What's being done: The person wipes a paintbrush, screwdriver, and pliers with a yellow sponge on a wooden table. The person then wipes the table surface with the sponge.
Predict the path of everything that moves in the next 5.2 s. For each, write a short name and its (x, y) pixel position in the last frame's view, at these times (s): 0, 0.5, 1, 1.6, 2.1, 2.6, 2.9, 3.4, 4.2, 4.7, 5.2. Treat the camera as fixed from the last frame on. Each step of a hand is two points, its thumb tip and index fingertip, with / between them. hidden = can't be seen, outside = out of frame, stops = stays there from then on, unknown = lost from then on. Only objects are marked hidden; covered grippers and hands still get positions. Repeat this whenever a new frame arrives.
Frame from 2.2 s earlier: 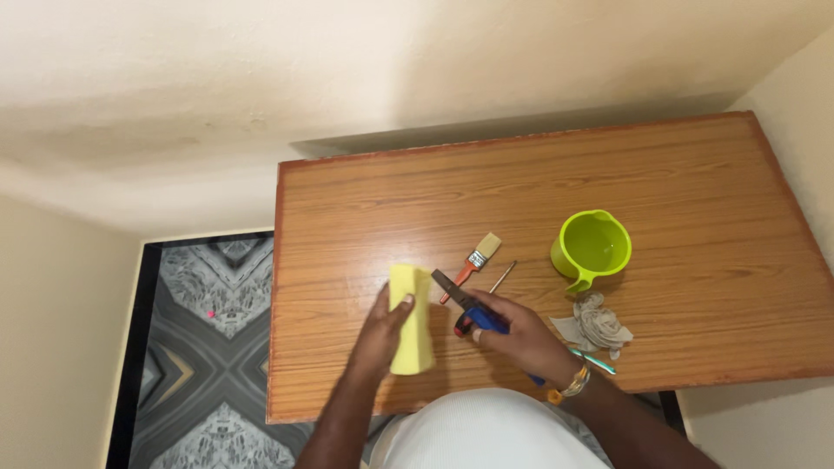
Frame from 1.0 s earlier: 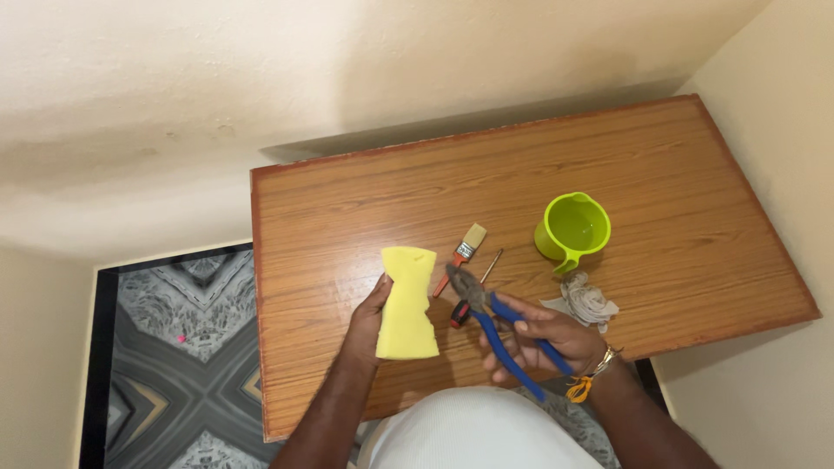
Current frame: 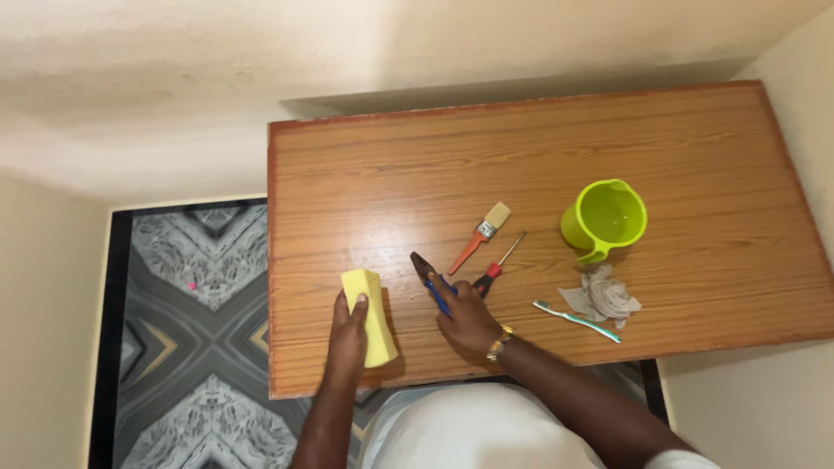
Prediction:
yellow sponge: (370, 318) (371, 344) (380, 310) (373, 301) (420, 312) (424, 325) (426, 332) (431, 322) (497, 280) (509, 269) (521, 271)
blue-handled pliers: (435, 287) (427, 266) stops
orange-handled paintbrush: (481, 234) (481, 234) (481, 234) (481, 234) (481, 234) (481, 234) (490, 232) (461, 277) (508, 252) (532, 244) (519, 235)
red and black screwdriver: (494, 270) (494, 270) (494, 270) (494, 270) (504, 270) (543, 256) (559, 254) stops
left hand: (362, 298)/(357, 284) (366, 322)/(361, 311) (382, 290)/(370, 273) (372, 281)/(360, 268) (421, 291)/(405, 276) (423, 304)/(409, 293) (424, 311)/(408, 300) (435, 305)/(416, 277) (495, 312)/(512, 273) (509, 301)/(515, 257) (521, 302)/(529, 261)
right hand: (438, 317)/(434, 273) (414, 300)/(416, 261) (427, 294)/(418, 274) outside (492, 304)/(486, 280) (498, 278)/(502, 268) (471, 247)/(486, 252) (478, 290)/(466, 291) (531, 284)/(508, 281) (539, 281)/(524, 263) (538, 305)/(516, 252)

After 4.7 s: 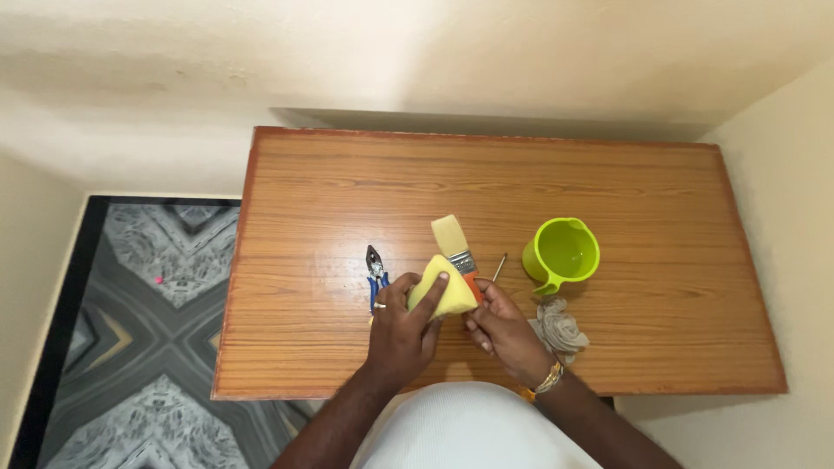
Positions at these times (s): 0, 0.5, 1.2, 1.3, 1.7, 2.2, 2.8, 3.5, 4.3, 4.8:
yellow sponge: (440, 289) (451, 292) (445, 293) (449, 296) (445, 320) (422, 304) (446, 297) (423, 315) (383, 338) (419, 349)
orange-handled paintbrush: (465, 268) (452, 259) (457, 267) (460, 260) (452, 264) (453, 270) (460, 249) (463, 251) (432, 273) (432, 273)
grey cloth rag: (558, 328) (558, 328) (558, 328) (558, 328) (558, 328) (558, 328) (558, 328) (558, 328) (543, 318) (570, 310)
left hand: (438, 320)/(445, 278) (449, 322)/(457, 283) (438, 320)/(451, 281) (444, 325)/(457, 286) (448, 325)/(454, 288) (421, 303)/(419, 269) (442, 322)/(445, 286) (425, 317)/(425, 285) (392, 323)/(389, 298) (431, 331)/(423, 304)
right hand: (471, 305)/(462, 288) (467, 328)/(455, 276) (471, 321)/(465, 269) (474, 319)/(471, 259) (473, 323)/(472, 261) (466, 309)/(465, 270) (465, 280)/(455, 263) (466, 266)/(455, 258) (538, 327)/(556, 312) (604, 282)/(601, 270)

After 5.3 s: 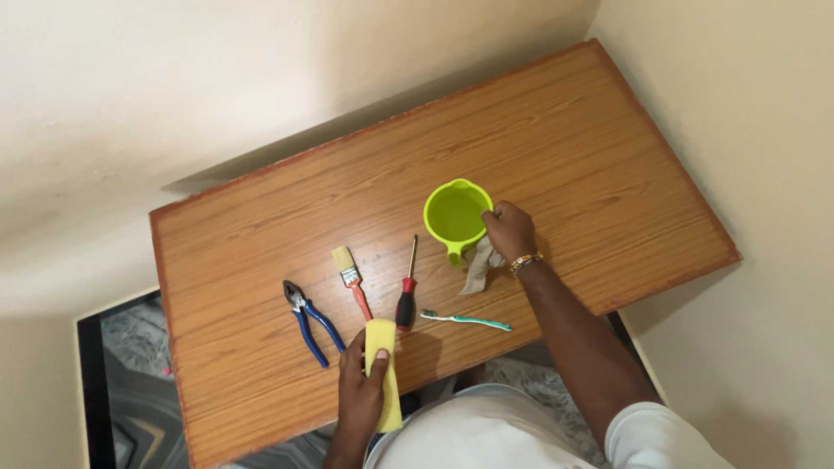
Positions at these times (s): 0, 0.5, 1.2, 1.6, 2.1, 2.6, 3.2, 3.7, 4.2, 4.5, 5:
yellow sponge: (383, 374) (470, 382) (599, 448) (605, 392) (587, 375) (576, 395) (546, 425) (540, 420) (547, 419) (533, 441) (529, 456)
green plastic mug: (457, 214) (621, 245) (642, 408) (612, 384) (577, 376) (560, 364) stops
grey cloth rag: (483, 263) (668, 305) hidden hidden (604, 396) (633, 398) (624, 380) (615, 375) (574, 371) stops
teal and white toothbrush: (467, 319) (467, 319) (467, 319) (467, 319) (467, 319) (467, 319) (467, 319) (467, 319) (467, 319) (459, 339) (596, 380)
left hand: (383, 353)/(370, 331) (474, 363)/(462, 336) (611, 433)/(587, 397) (614, 384)/(593, 360) (596, 366)/(576, 349) (583, 384)/(568, 366) (552, 416)/(536, 397) (547, 413)/(529, 392) (552, 412)/(534, 386) (539, 426)/(517, 400) (536, 443)/(513, 417)
right hand: (484, 212)/(492, 220) (666, 257)/(673, 267) (695, 431)/(697, 441) (655, 389)/(656, 398) (620, 368)/(625, 371) (630, 392)/(646, 384) (638, 377)/(638, 368) (627, 378)/(634, 366) (603, 385)/(604, 375) (500, 354)/(500, 335) (636, 417)/(628, 397)

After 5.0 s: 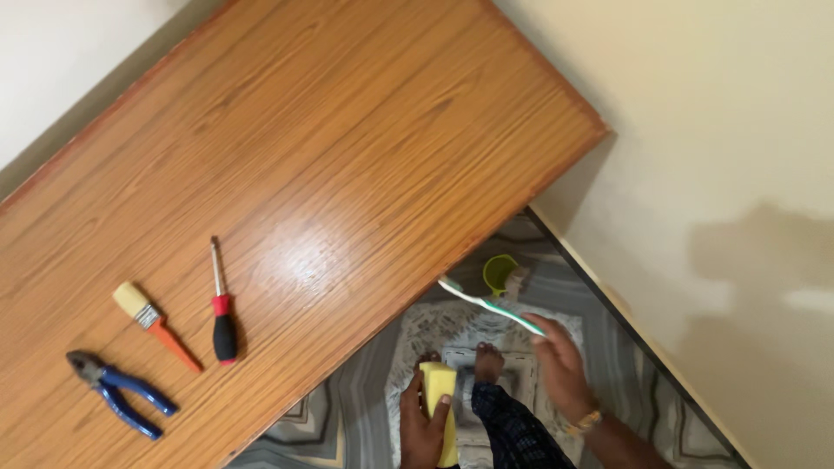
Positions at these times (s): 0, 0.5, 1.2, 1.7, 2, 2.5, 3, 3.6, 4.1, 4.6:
yellow sponge: (440, 412) (456, 400) (437, 400) (372, 356) (345, 308) (326, 270) (343, 232) (304, 351) (281, 345) (238, 371)
blue-handled pliers: (112, 386) (112, 386) (112, 386) (112, 386) (112, 386) (112, 386) (112, 386) (112, 386) (112, 386) (91, 327)
orange-handled paintbrush: (155, 324) (155, 324) (155, 324) (155, 324) (155, 324) (154, 328) (188, 298) (206, 191) stops
red and black screwdriver: (222, 305) (222, 305) (222, 305) (222, 305) (222, 305) (181, 329) (196, 302) (208, 195) stops
teal and white toothbrush: (493, 306) (489, 255) (475, 252) hidden hidden hidden hidden hidden hidden hidden
left hand: (445, 396)/(419, 373) (460, 384)/(436, 358) (435, 380)/(411, 357) (348, 356)/(349, 325) (271, 337)/(251, 324) (201, 332)/(181, 341) (211, 309)/(190, 315) (219, 233)/(207, 247) (172, 424)/(144, 437) (137, 339)/(124, 338)
right hand: (536, 339)/(527, 317) (488, 255)/(484, 251) (477, 260)/(483, 250) (366, 348)/(355, 300) (338, 299)/(331, 252) (328, 293)/(307, 262) (349, 246)/(332, 232) (301, 365)/(289, 356) (286, 348)/(267, 334) (246, 383)/(220, 367)

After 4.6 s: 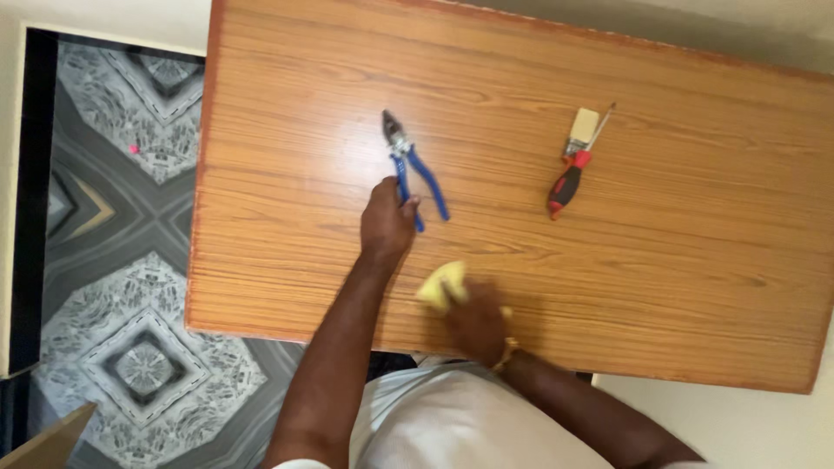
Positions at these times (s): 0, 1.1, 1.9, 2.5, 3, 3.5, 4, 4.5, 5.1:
yellow sponge: (451, 289) (348, 246) (346, 306) (270, 147) (423, 202) (440, 244) (411, 248) (458, 242) (455, 221)
blue-handled pliers: (408, 162) (410, 148) (410, 148) (410, 148) (410, 148) (408, 151) (395, 131) (395, 131) (434, 122)
left hand: (416, 198)/(399, 183) (272, 270)/(260, 250) (275, 268)/(263, 249) (272, 272)/(260, 253) (275, 270)/(260, 249) (277, 270)/(264, 251) (280, 271)/(264, 252) (286, 267)/(267, 249) (419, 163)/(414, 141)
right hand: (446, 301)/(440, 272) (351, 270)/(335, 247) (362, 324)/(330, 311) (282, 165)/(264, 141) (413, 209)/(421, 180) (432, 244)/(433, 216) (417, 257)/(401, 231) (446, 261)/(456, 250) (451, 208)/(457, 165)

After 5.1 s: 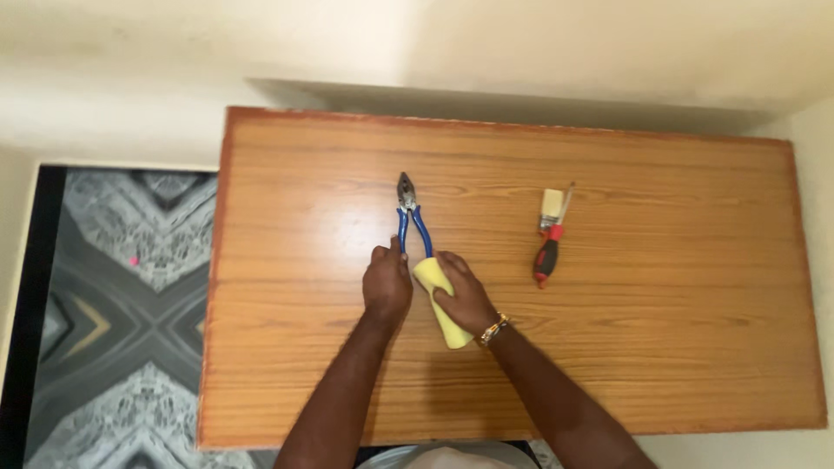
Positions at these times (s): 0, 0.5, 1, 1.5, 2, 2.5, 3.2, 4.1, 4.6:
yellow sponge: (443, 302) (545, 298) (500, 275) (524, 300) (505, 264) (537, 212) (548, 197) (524, 151) (614, 161)
blue-handled pliers: (412, 218) (459, 193) (448, 202) stops
orange-handled paintbrush: (549, 224) (549, 224) (549, 224) (522, 235) (498, 201) stops
red and black screwdriver: (555, 233) (555, 233) (480, 215) (464, 210) (474, 212) stops
left hand: (403, 254)/(396, 235) (484, 239)/(477, 218) (500, 253)/(491, 231) (487, 249)/(485, 223) (458, 252)/(438, 227) (430, 247)/(412, 228) (437, 250)/(415, 231) (434, 249)/(414, 230) (430, 242)/(411, 222)
right hand: (437, 290)/(437, 251) (545, 279)/(547, 236) (499, 258)/(490, 223) (515, 296)/(515, 256) (496, 264)/(500, 224) (524, 216)/(523, 196) (535, 204)/(539, 178) (526, 155)/(532, 129) (621, 153)/(641, 131)

